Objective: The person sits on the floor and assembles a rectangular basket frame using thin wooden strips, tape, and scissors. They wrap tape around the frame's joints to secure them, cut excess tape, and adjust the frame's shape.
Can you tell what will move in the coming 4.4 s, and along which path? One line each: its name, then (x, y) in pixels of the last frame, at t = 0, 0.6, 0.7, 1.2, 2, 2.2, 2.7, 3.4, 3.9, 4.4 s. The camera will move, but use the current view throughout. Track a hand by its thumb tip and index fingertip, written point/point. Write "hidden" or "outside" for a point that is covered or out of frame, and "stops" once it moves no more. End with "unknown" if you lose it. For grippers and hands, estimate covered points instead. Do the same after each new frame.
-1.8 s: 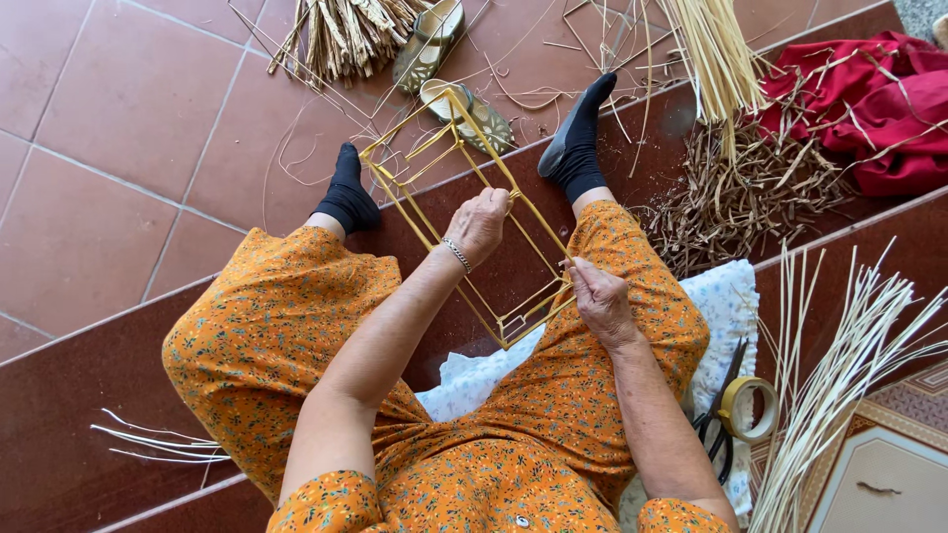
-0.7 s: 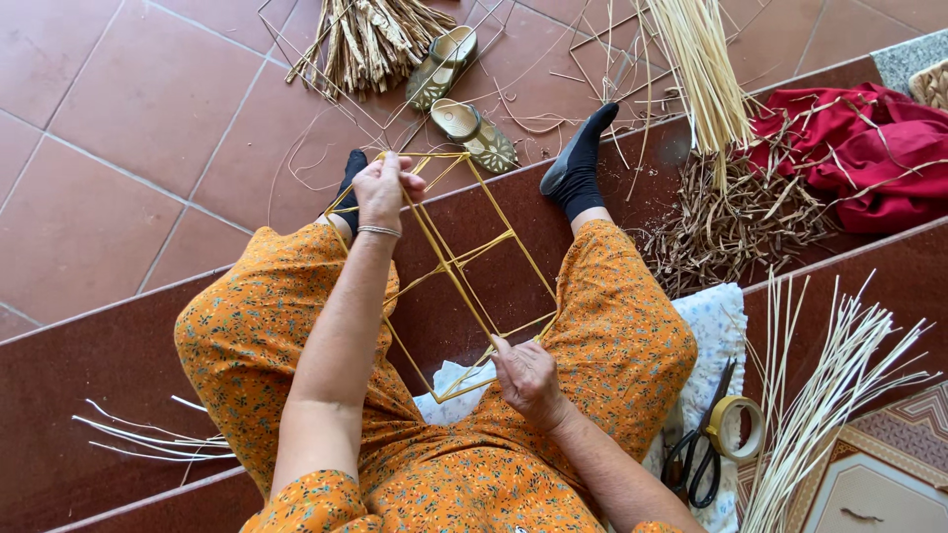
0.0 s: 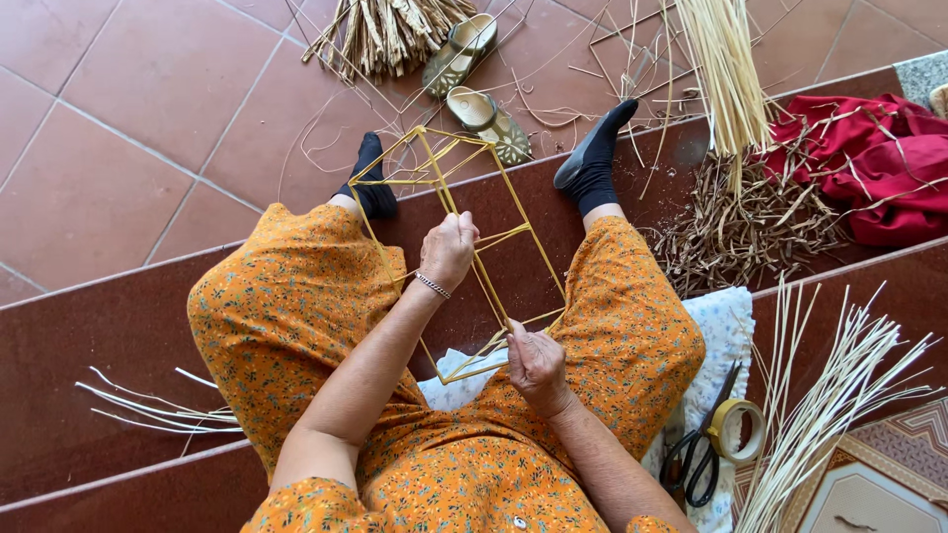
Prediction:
yellow rectangular basket frame: (459, 252) (450, 231) (459, 226) (515, 187) (482, 220) (477, 217) (484, 223) (481, 221) stops
left hand: (469, 215)/(468, 233) (452, 236)/(457, 249) (450, 244)/(455, 256) (453, 269)/(453, 263) (491, 220)/(483, 215) (486, 207)/(488, 215) (493, 204)/(495, 215) (489, 224)/(486, 206) (471, 252)/(462, 258) (486, 218)/(484, 220)
right hand: (511, 335)/(508, 320) (556, 264)/(567, 243) (581, 238)/(589, 218) (643, 182)/(611, 179) (560, 281)/(534, 280) (546, 285)/(526, 286) (546, 284)/(525, 287) (552, 278)/(532, 281) stops

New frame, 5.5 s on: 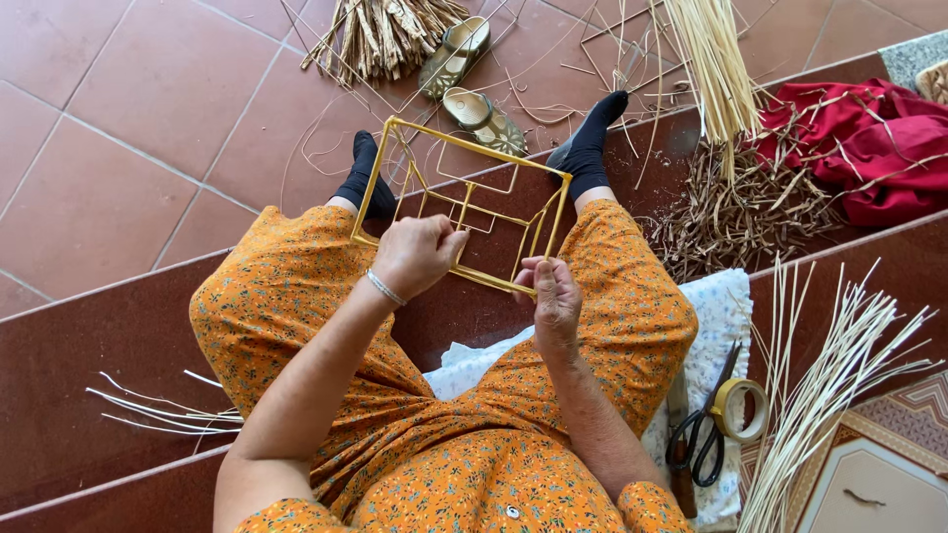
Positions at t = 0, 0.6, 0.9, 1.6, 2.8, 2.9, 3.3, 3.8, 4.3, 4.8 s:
yellow rectangular basket frame: (462, 207) (467, 205) (479, 206) (465, 209) (469, 208) (470, 209) (464, 206) (458, 204) (440, 183) (415, 187)
left hand: (463, 232)/(450, 247) (488, 247)/(468, 232) (496, 265)/(493, 260) (501, 262)/(489, 268) (502, 265)/(489, 270) (502, 265)/(488, 270) (498, 263)/(485, 269) (494, 266)/(478, 269) (449, 212)/(437, 196) (392, 178)/(387, 192)
right hand: (541, 266)/(526, 265) (556, 240)/(556, 225) (542, 268)/(552, 253) (575, 260)/(574, 259) (567, 270)/(572, 269) (563, 272)/(569, 270) (578, 266)/(575, 255) (553, 261)/(562, 261) (464, 230)/(477, 237) (494, 211)/(502, 199)

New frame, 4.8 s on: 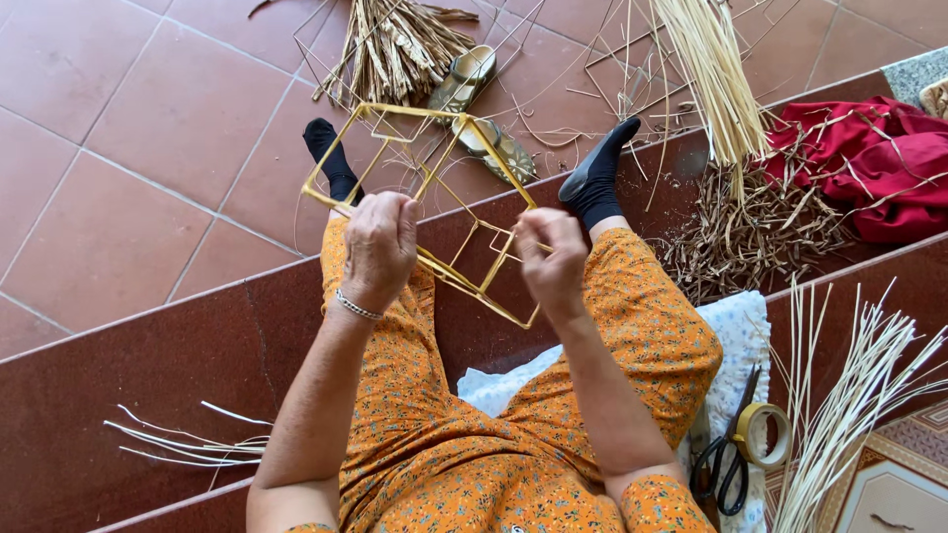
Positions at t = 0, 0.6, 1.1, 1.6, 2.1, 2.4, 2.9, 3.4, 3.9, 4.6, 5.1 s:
yellow rectangular basket frame: (437, 207) (480, 174) (493, 167) (491, 169) (458, 208) (450, 219) (411, 237) (419, 238) (440, 227) (457, 223) (464, 224)
left hand: (415, 200)/(410, 213) (451, 178)/(431, 154) (510, 243)/(507, 236) (510, 239)/(508, 239) (502, 255)/(489, 257) (512, 259)/(510, 243) (539, 260)/(535, 258) (528, 264)/(533, 263) (493, 273)/(499, 268) (487, 277)/(478, 275) (454, 201)/(465, 203)
right hand: (514, 228)/(521, 217) (535, 204)/(534, 194) (554, 206)/(548, 198) (576, 210)/(589, 194) (575, 231)/(571, 228) (575, 244)/(571, 243) (542, 252)/(540, 252) (546, 252)/(539, 250) (554, 251)/(547, 247) (561, 260)/(559, 258) (558, 257)/(562, 268)

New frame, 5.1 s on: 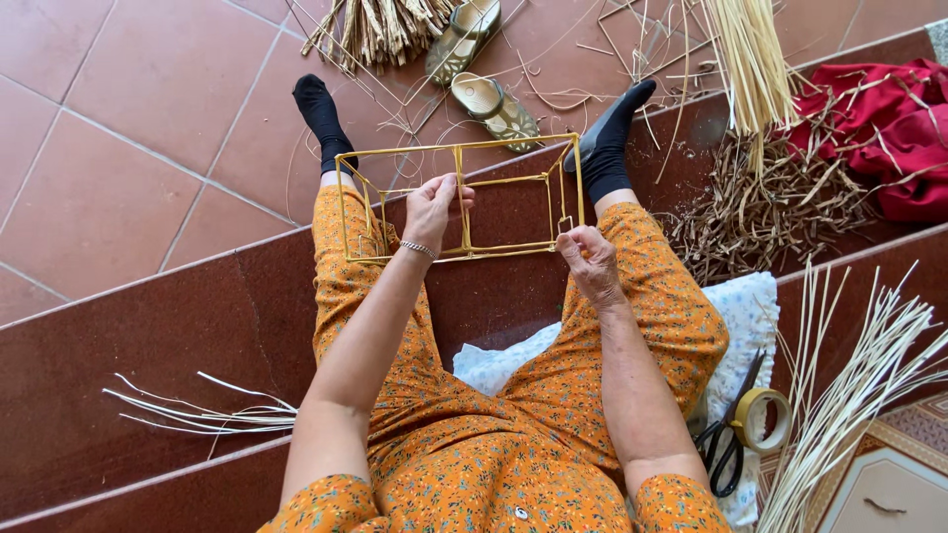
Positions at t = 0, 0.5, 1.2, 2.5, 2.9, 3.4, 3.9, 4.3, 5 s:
yellow rectangular basket frame: (461, 200) (457, 202) (457, 205) (422, 213) (447, 217) (452, 209) (458, 209) (481, 213) (472, 204)
left hand: (451, 175)/(462, 177) (459, 153)/(461, 161) (459, 247)/(467, 249) (438, 240)/(433, 222) (461, 239)/(451, 251) (451, 164)/(435, 165) (456, 178)/(451, 186) (468, 235)/(460, 239) (458, 244)/(455, 246)
right hand: (558, 236)/(562, 247) (554, 240)/(561, 252) (552, 240)/(561, 254) (535, 236)/(547, 245) (542, 239)/(552, 248) (549, 241)/(554, 244) (617, 258)/(591, 226) (589, 240)/(568, 241) (551, 274)/(539, 271)

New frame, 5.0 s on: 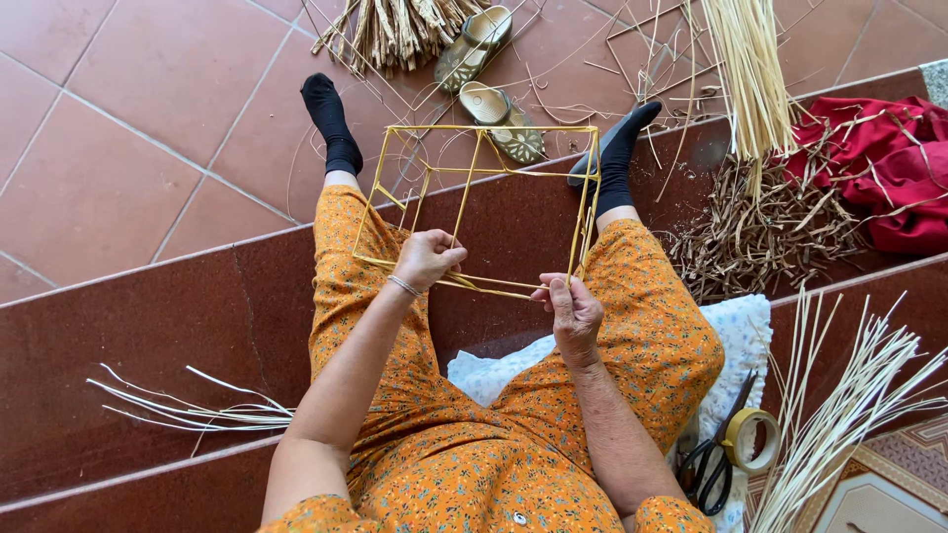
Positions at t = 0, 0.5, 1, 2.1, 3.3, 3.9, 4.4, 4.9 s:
yellow rectangular basket frame: (478, 210) (478, 208) (479, 207) (478, 205) (446, 161) (482, 253) (500, 169) (513, 177)
left hand: (461, 248)/(458, 251) (458, 250)/(450, 235) (470, 190)/(478, 196) (489, 152)/(485, 155) (546, 179)/(548, 182) (540, 269)/(551, 257) (537, 264)/(533, 263) (481, 246)/(472, 241)
right hand: (555, 282)/(543, 279) (559, 281)/(546, 277) (562, 280)/(547, 282) (555, 284)/(543, 288) (595, 258)/(597, 247) (606, 136)/(578, 153) (590, 203)/(572, 212) (573, 250)/(559, 248)

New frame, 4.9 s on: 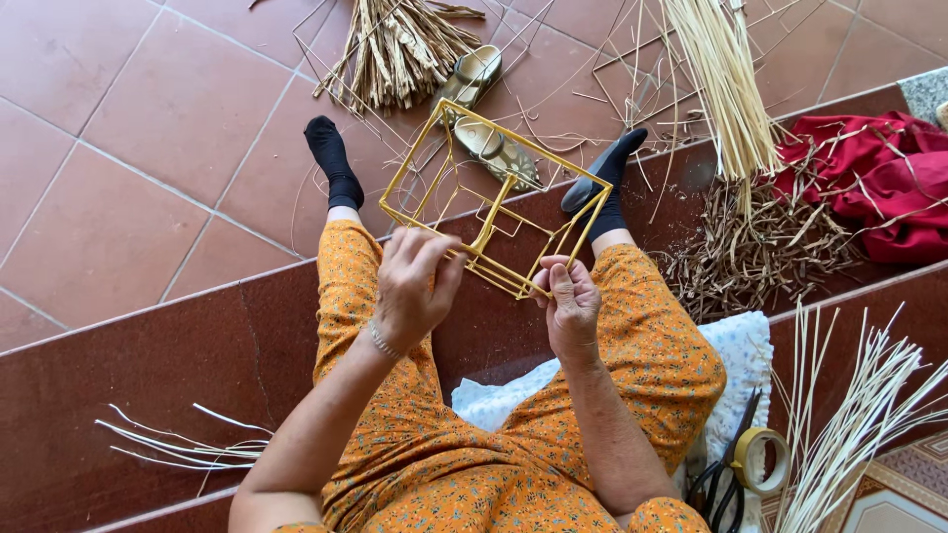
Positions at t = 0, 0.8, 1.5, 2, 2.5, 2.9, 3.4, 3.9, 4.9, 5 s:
yellow rectangular basket frame: (496, 200) (486, 205) (487, 217) (479, 222) (481, 220) (473, 225) (471, 224) (458, 214) (489, 233) (490, 232)
left hand: (467, 265)/(459, 261) (483, 231)/(480, 235) (482, 240)/(481, 233) (501, 218)/(509, 231) (501, 218)/(481, 228) (535, 175)/(529, 174) (529, 171)/(525, 170) (504, 163)/(501, 163) (437, 213)/(439, 219) (443, 213)/(444, 216)
right hand: (558, 268)/(544, 266) (546, 259)/(533, 256) (571, 233)/(584, 241) (555, 186)/(558, 178) (560, 183)/(564, 184) (562, 192)/(558, 182) (559, 176)/(572, 169) (604, 183)/(593, 185) (516, 204)/(507, 201) (523, 200)/(515, 193)

